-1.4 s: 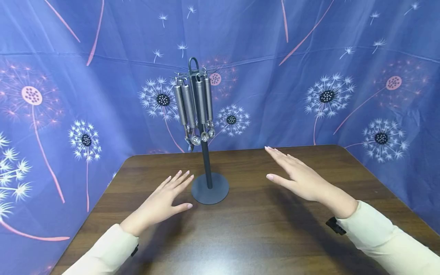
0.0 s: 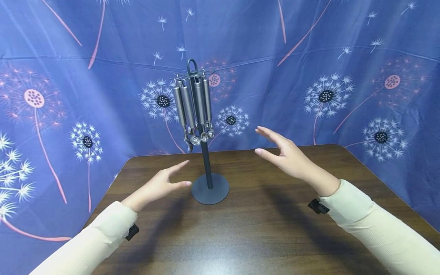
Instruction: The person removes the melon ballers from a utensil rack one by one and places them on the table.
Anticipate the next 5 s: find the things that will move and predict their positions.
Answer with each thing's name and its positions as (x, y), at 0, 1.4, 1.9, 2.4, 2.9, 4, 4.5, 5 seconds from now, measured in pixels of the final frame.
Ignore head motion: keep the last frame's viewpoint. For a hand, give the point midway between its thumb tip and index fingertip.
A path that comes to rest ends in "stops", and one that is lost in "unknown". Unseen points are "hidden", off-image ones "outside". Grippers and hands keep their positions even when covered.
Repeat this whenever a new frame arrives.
left hand: (192, 172) (174, 128) (167, 97) (170, 79) (174, 75) stops
right hand: (261, 138) (252, 122) (240, 120) (233, 114) (227, 111) (214, 107) stops

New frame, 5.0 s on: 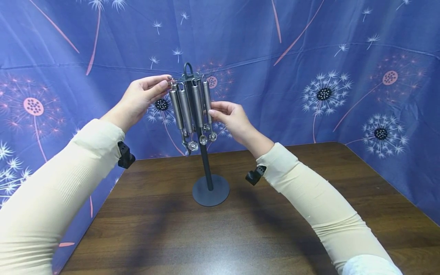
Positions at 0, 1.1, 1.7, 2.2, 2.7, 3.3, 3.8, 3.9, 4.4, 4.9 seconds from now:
steel melon baller with round scoop: (208, 108) (219, 108) (225, 112) (229, 113) (231, 116) (233, 119) (235, 121) (236, 122) (238, 124) (242, 128)
right hand: (212, 107) (222, 107) (228, 111) (233, 113) (234, 115) (236, 118) (238, 121) (239, 121) (242, 123) (245, 126)

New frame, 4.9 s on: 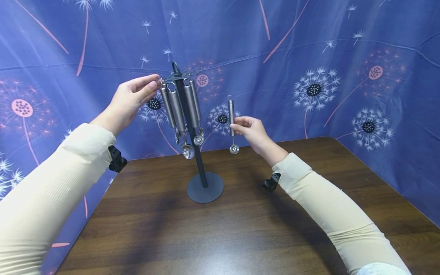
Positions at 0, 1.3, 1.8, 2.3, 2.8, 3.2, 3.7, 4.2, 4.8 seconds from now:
steel melon baller with round scoop: (232, 125) (232, 150) (230, 157) (231, 164) (233, 173) (232, 178) (233, 181) stops
right hand: (236, 123) (236, 146) (236, 155) (235, 161) (238, 170) (237, 175) stops

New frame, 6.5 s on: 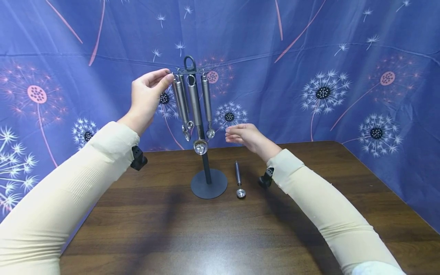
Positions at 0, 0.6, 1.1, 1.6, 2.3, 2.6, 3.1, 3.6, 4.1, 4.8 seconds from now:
steel melon baller with oval scoop: hidden hidden hidden (211, 104) (216, 98) (218, 102) (227, 108) (233, 114) (237, 122) (241, 133)
right hand: (232, 130) (215, 109) (209, 102) (213, 100) (219, 98) (220, 102) (229, 107) (235, 114) (240, 122) (244, 134)

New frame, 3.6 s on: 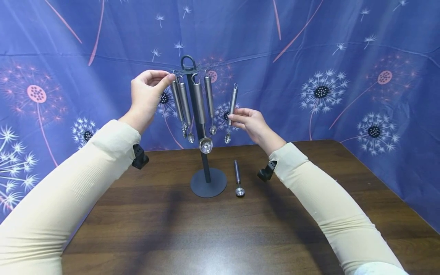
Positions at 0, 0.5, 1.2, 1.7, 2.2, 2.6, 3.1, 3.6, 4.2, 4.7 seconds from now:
steel melon baller with oval scoop: (232, 113) (236, 121) (240, 132) (243, 140) (245, 152) (246, 161) (247, 171) (246, 176) stops
right hand: (234, 113) (238, 121) (243, 133) (246, 140) (249, 152) (249, 160) (251, 171) (250, 175) stops

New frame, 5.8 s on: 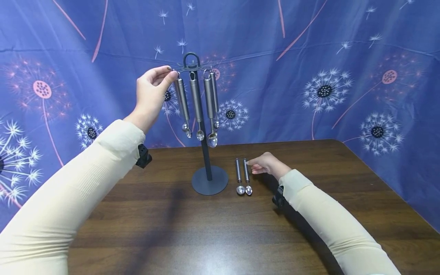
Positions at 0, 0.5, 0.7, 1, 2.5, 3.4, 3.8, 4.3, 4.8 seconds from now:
steel melon baller with fluted scoop: (215, 99) (215, 99) (215, 99) (215, 99) (215, 98) (227, 98) (233, 106) (242, 116) (248, 126)
right hand: (255, 164) (247, 149) (246, 138) (243, 125) (217, 96) (231, 96) (237, 105) (246, 115) (252, 124)

